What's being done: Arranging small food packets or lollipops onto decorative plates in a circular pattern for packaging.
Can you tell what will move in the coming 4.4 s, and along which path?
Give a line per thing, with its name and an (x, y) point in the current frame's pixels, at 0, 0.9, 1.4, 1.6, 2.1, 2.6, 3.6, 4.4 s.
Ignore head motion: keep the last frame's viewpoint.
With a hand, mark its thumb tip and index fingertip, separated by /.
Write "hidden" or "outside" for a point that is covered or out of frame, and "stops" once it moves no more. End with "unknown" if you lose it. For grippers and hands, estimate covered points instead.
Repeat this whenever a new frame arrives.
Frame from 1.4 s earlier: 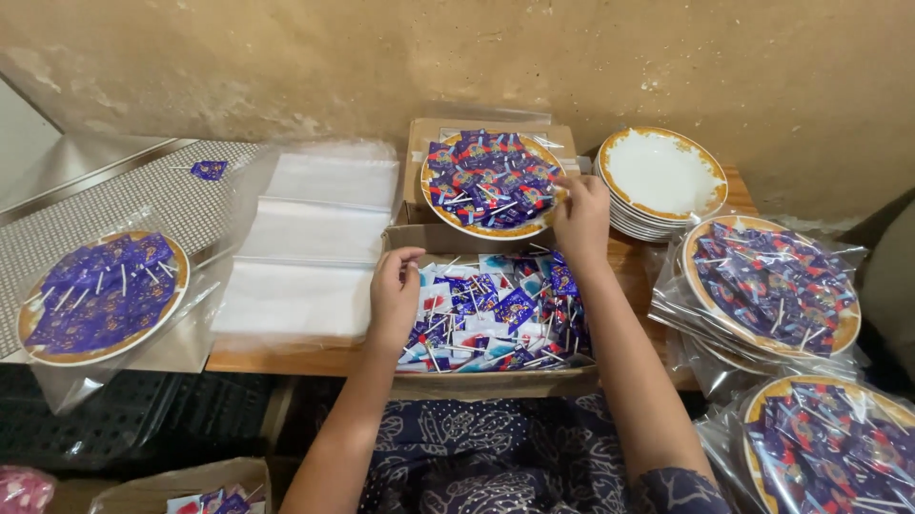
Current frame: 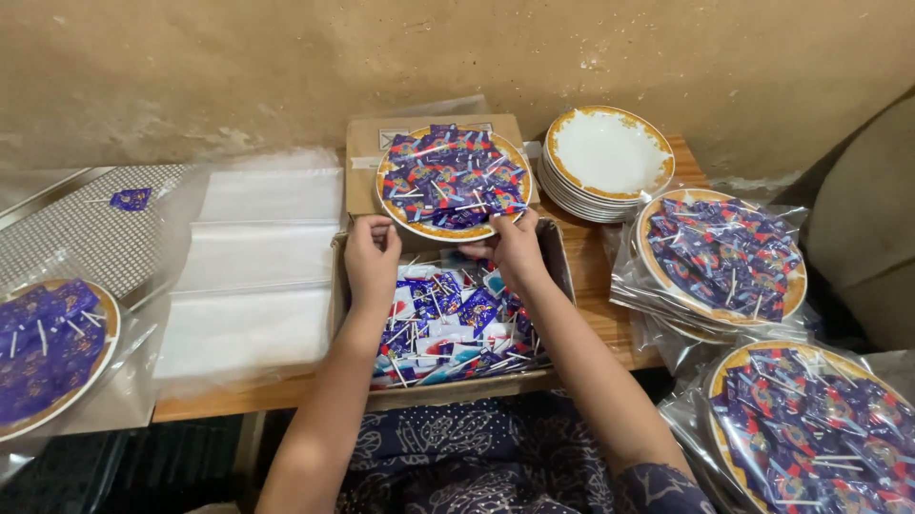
gold-rimmed plate of purple and red lollipops: (453, 181) (453, 181) (453, 181) (453, 181) (453, 181) (448, 182) (437, 160) (432, 169)
purple and red wrapped lollipop: hidden (526, 176) (565, 163) (508, 182) (475, 202) hidden hidden hidden
clear plastic bag: (449, 174) (447, 175) (446, 175) (443, 175) (443, 176) (446, 176) (439, 193) (438, 204)
left hand: (391, 230)/(387, 224) (390, 225)/(388, 221) (395, 224)/(394, 220) (395, 224)/(394, 221) (392, 225)/(391, 222) (396, 229)/(387, 220) (405, 280)/(409, 277) (359, 292)/(362, 276)
right hand: (496, 218)/(511, 206) (539, 181)/(530, 193) (559, 182)/(562, 186) (512, 200)/(528, 186) (466, 222)/(454, 222) (500, 202)/(502, 210) (459, 194)/(467, 187) (601, 300)/(589, 290)

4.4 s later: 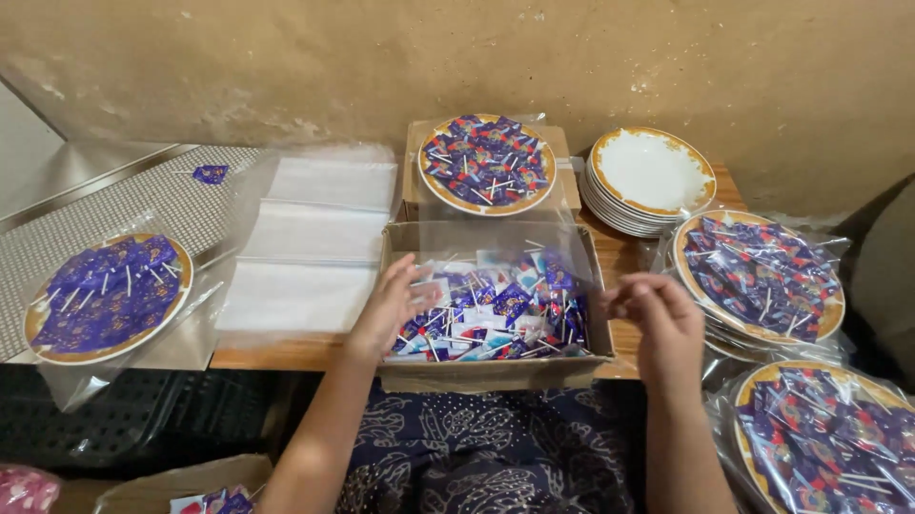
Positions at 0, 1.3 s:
left hand: (410, 266)/(411, 256) (430, 253)/(415, 243)
right hand: (637, 291)/(626, 282) (529, 231)/(524, 239)

